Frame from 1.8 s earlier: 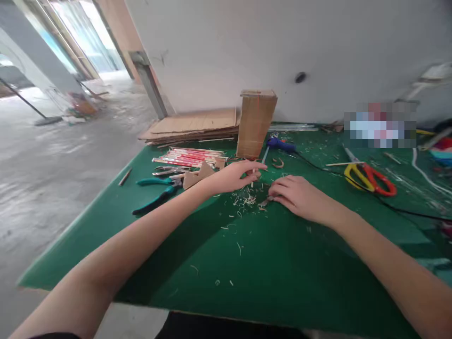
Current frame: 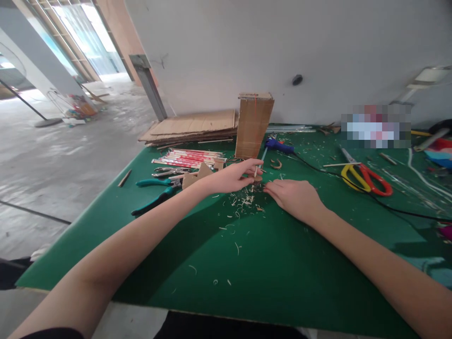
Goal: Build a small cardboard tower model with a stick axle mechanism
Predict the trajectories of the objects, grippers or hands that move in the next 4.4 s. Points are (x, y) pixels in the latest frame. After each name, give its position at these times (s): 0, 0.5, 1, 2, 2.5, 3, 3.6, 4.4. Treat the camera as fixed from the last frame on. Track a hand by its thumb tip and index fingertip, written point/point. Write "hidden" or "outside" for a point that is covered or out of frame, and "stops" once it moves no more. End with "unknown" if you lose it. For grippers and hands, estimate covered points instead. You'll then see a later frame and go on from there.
left hand: (254, 181)/(266, 165) (251, 179)/(262, 165) (256, 178)/(261, 164) (254, 177)/(262, 179) (257, 179)/(259, 180) stops

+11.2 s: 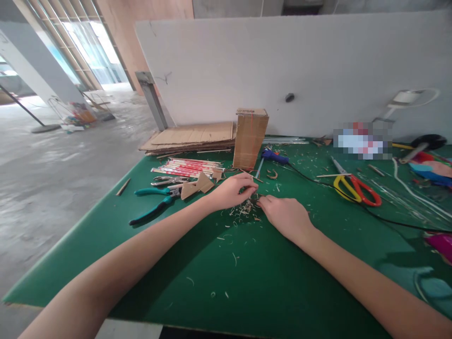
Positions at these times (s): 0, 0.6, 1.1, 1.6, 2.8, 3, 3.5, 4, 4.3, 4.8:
left hand: (255, 189)/(260, 190) (249, 188)/(260, 189) (250, 189)/(261, 190) (248, 187)/(259, 189) (247, 185)/(256, 190) (250, 185)/(257, 189) (255, 188)/(259, 189) (253, 186)/(263, 188) stops

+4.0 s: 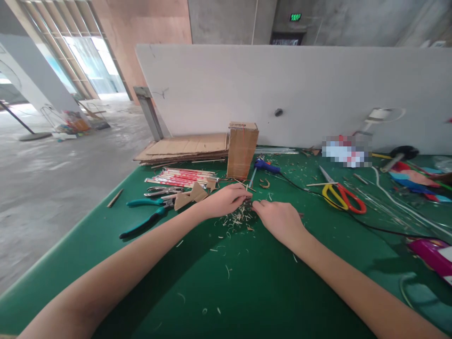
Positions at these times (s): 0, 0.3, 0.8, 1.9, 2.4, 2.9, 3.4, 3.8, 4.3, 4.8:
left hand: (246, 198)/(255, 199) (246, 198)/(255, 200) (243, 198)/(252, 200) (241, 196)/(248, 198) (244, 198)/(252, 200) (242, 197)/(250, 199) (240, 199)/(251, 202) (240, 199)/(248, 199) stops
right hand: (260, 209)/(260, 210) (259, 213)/(260, 214) (256, 211)/(260, 214) (256, 209)/(261, 211) (258, 208)/(263, 212) (257, 209)/(262, 213) (257, 210)/(261, 213) (256, 214)/(263, 218) (258, 213)/(264, 219) (253, 209)/(258, 213)

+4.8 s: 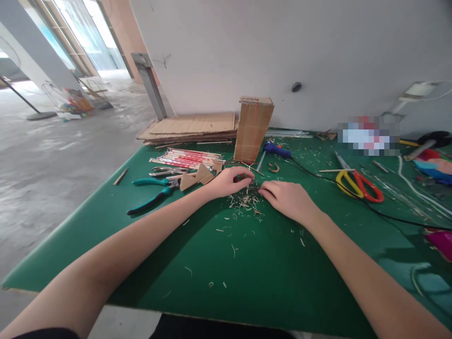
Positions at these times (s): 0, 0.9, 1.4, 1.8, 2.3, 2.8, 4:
left hand: (251, 180)/(254, 179) (248, 179)/(255, 177) (249, 180)/(257, 177) (248, 172)/(254, 165) (250, 180)/(257, 176) stops

